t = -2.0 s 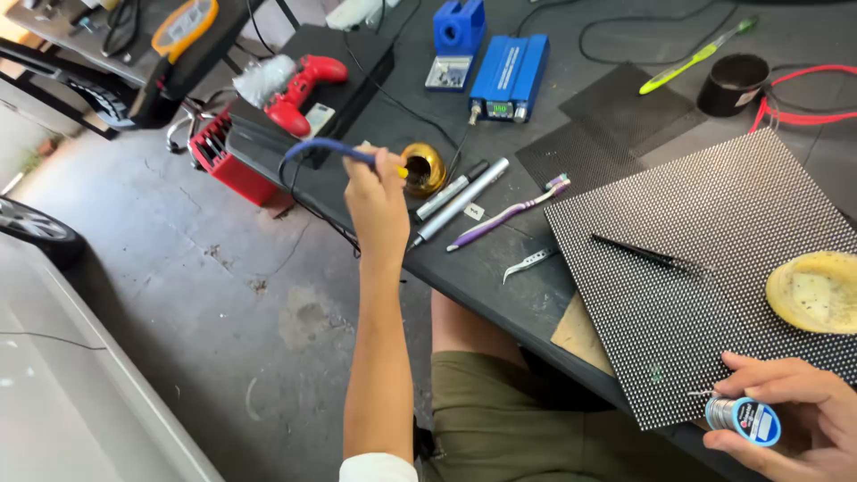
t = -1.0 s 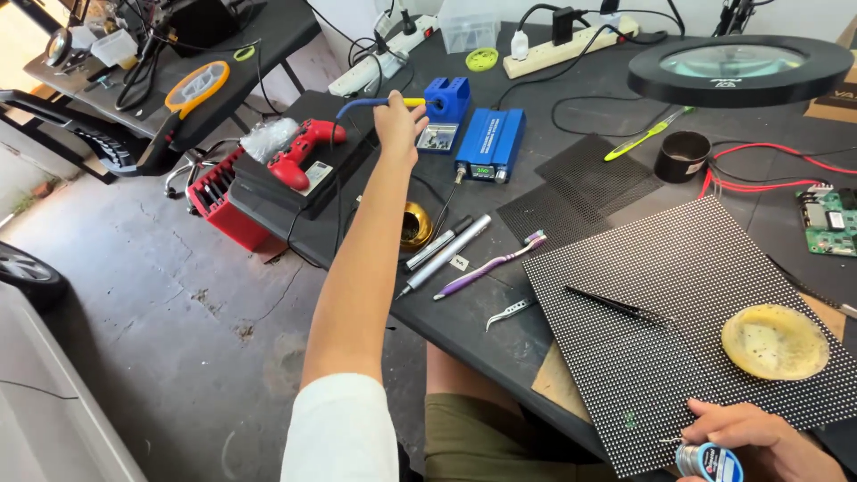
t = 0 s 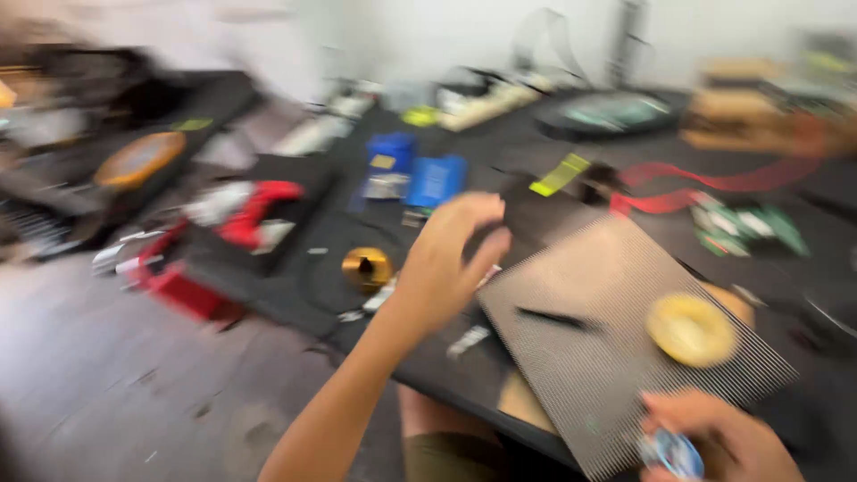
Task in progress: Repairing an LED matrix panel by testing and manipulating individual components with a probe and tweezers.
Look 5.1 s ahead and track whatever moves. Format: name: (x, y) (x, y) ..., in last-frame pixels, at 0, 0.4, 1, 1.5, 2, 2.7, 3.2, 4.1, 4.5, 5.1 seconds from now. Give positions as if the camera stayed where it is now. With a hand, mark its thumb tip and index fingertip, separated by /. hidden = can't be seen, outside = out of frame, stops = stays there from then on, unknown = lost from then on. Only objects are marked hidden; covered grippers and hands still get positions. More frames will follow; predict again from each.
blue spool of solder wire: (672, 455) (835, 452) outside outside outside stops
square LED matrix panel: (629, 341) (610, 340) (610, 337) (621, 333) (625, 329) stops
thin black LED tape strip with white label: hidden (750, 285) (750, 285) (750, 285) (765, 282) (792, 277) (672, 345) (651, 325) (654, 330) (671, 328)
left hand: (503, 240)/(502, 213) (571, 436)/(589, 353) (625, 433)/(615, 357) (661, 442)/(632, 363) (631, 423)/(607, 377) (624, 379)/(615, 353) (633, 326)/(626, 301) (646, 330)/(646, 329) (642, 331)/(649, 333) (632, 329)/(636, 318)
right hand: outside/(653, 405) (793, 454)/(841, 409) outside outside (788, 305)/(785, 302) (806, 294)/(811, 294) (697, 373)/(691, 369) (658, 347)/(657, 340) (654, 348)/(660, 341) (667, 347)/(676, 342)

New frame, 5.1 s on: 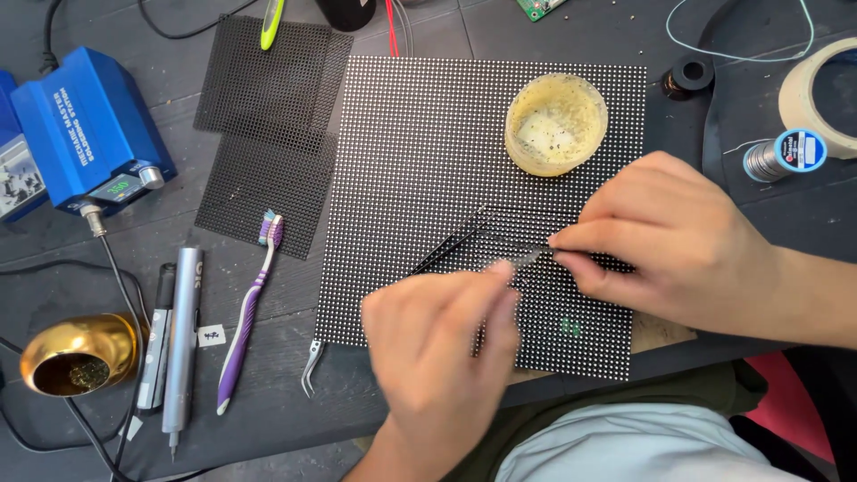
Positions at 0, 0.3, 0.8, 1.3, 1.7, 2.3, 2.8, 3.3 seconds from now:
thin black LED tape strip with white label: (560, 250) (596, 266) (627, 294) (601, 310) (695, 334) outside outside hidden
left hand: (507, 288)/(504, 269) (544, 301)/(530, 276) (555, 309)/(562, 297) (595, 313)/(594, 312) (641, 351)/(628, 350) outside outside/(812, 400) outside
right hand: (555, 254)/(565, 242) (567, 271)/(558, 258) (593, 306)/(585, 300) (616, 298)/(607, 302) (676, 361)/(694, 354) (851, 416)/outside outside unknown

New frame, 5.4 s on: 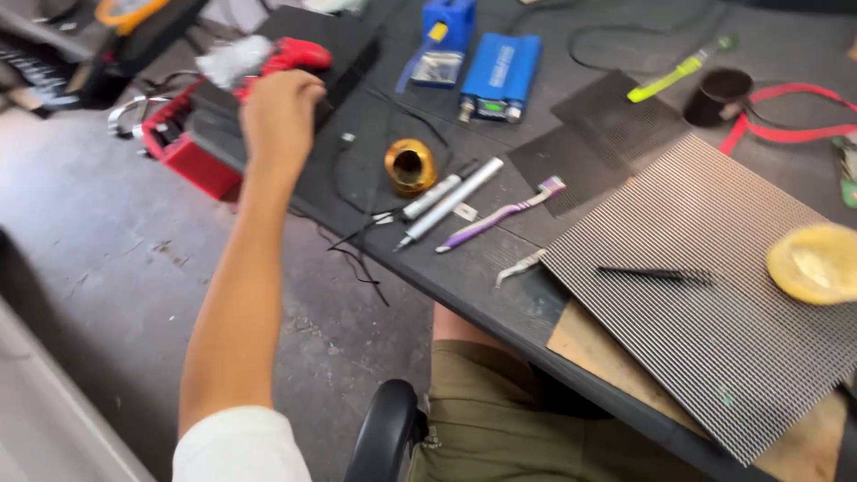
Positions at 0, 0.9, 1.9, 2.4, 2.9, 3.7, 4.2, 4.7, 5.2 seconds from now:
square LED matrix panel: (716, 288) (716, 288) (716, 287) (710, 282) (714, 285) (699, 250) stops
black straight tweezers: (653, 273) (653, 273) (657, 272) (748, 294) (689, 302) (656, 262) (640, 298) (640, 310) (646, 313)
thin black LED tape strip with white label: hidden (794, 223) (702, 194) stops
left hand: (318, 92)/(322, 91) (344, 100)/(330, 123) (689, 268)/(682, 252) (806, 278)/(810, 262) (745, 278)/(760, 262) (709, 245)/(729, 216) (700, 262)/(715, 246) (703, 262)/(705, 256) (713, 260)/(709, 258)
right hand: (820, 376)/(829, 341) (818, 229)/(814, 216) (807, 409)/(826, 349) (805, 413)/(810, 337) (804, 390)/(803, 329) (786, 345)/(782, 291) (775, 346)/(777, 289) (768, 343)/(766, 294) (767, 345)/(765, 293)

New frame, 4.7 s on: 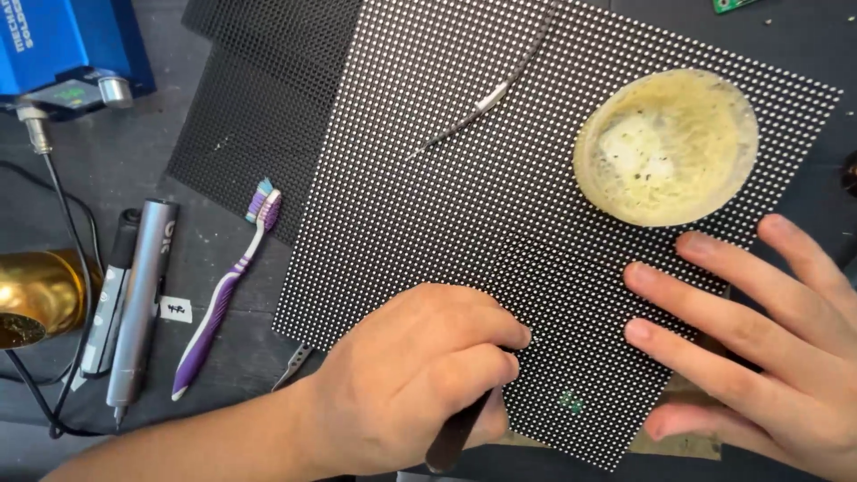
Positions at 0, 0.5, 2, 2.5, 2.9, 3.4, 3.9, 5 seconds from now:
square LED matrix panel: (536, 214) (536, 214) (536, 214) (536, 214) (536, 214) (536, 214) (536, 214) (489, 223)
black straight tweezers: (459, 426) (465, 447) outside outside (463, 392) (507, 444) (518, 466) (484, 454)
left hand: (507, 385)/(508, 364) (517, 404)/(512, 379) outside outside (503, 383)/(532, 381) (538, 437)/(542, 377) (526, 447)/(532, 390) (544, 427)/(544, 424)
right hand: (652, 427)/(634, 323) (652, 425)/(631, 324) (661, 479)/(632, 399) outside/(644, 404) (654, 453)/(649, 354) (655, 430)/(637, 323) (646, 430)/(630, 320) (594, 396)/(584, 376)

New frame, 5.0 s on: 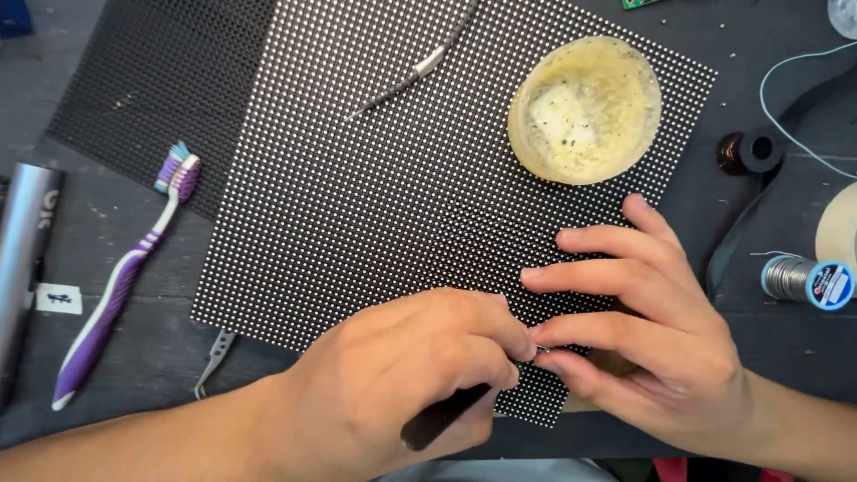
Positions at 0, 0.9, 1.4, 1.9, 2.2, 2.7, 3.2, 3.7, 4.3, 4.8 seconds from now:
square LED matrix panel: (449, 185) (423, 190) (423, 190) (423, 190) (423, 190) (423, 190) (423, 190) (423, 190) (467, 185) (451, 191)
black straight tweezers: (449, 412) (438, 416) (438, 415) (432, 417) (428, 419) (428, 418) (429, 419) (428, 414) (406, 246) (395, 239)
left hand: (506, 380)/(508, 372) (484, 376)/(494, 378) (483, 373)/(491, 376) (469, 371)/(480, 380) (464, 377)/(471, 389) (462, 370)/(470, 389) (464, 377)/(469, 386) (474, 376)/(480, 373) (453, 274)/(432, 243) (442, 268)/(419, 235)
right hand: (546, 354)/(536, 337) (539, 354)/(533, 339) (541, 357)/(533, 341) (539, 362)/(528, 345) (535, 366)/(528, 347) (533, 362)/(528, 346) (534, 362)/(526, 344) (543, 412)/(536, 332) (543, 445)/(541, 262) (532, 437)/(531, 260)

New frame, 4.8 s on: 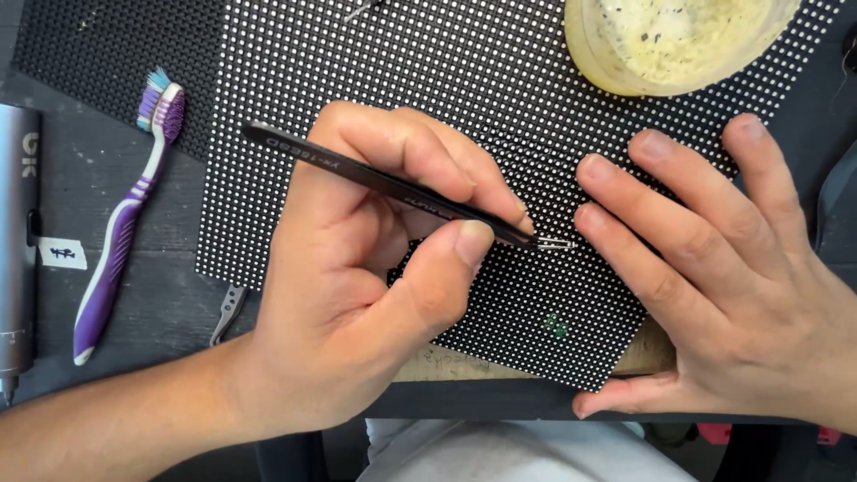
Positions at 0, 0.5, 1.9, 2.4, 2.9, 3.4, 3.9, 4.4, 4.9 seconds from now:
black straight tweezers: (408, 191) (401, 191) (394, 194) (399, 199) (401, 201) (409, 205) (448, 256) (486, 447) outside
left hand: (475, 231)/(442, 185) (471, 231)/(438, 186) (461, 238)/(438, 194) (470, 241)/(438, 198) (469, 238)/(448, 202) (474, 240)/(453, 206) (503, 276)/(491, 259) (556, 409)/(579, 394) (565, 416)/(583, 404)
right hand: (581, 424)/(588, 214) (579, 423)/(583, 213) (569, 418)/(580, 207) (567, 417)/(583, 207) (567, 415)/(583, 210) (570, 417)/(586, 209) (585, 447)/(591, 216) (620, 348)/(600, 300) (615, 343)/(600, 323)

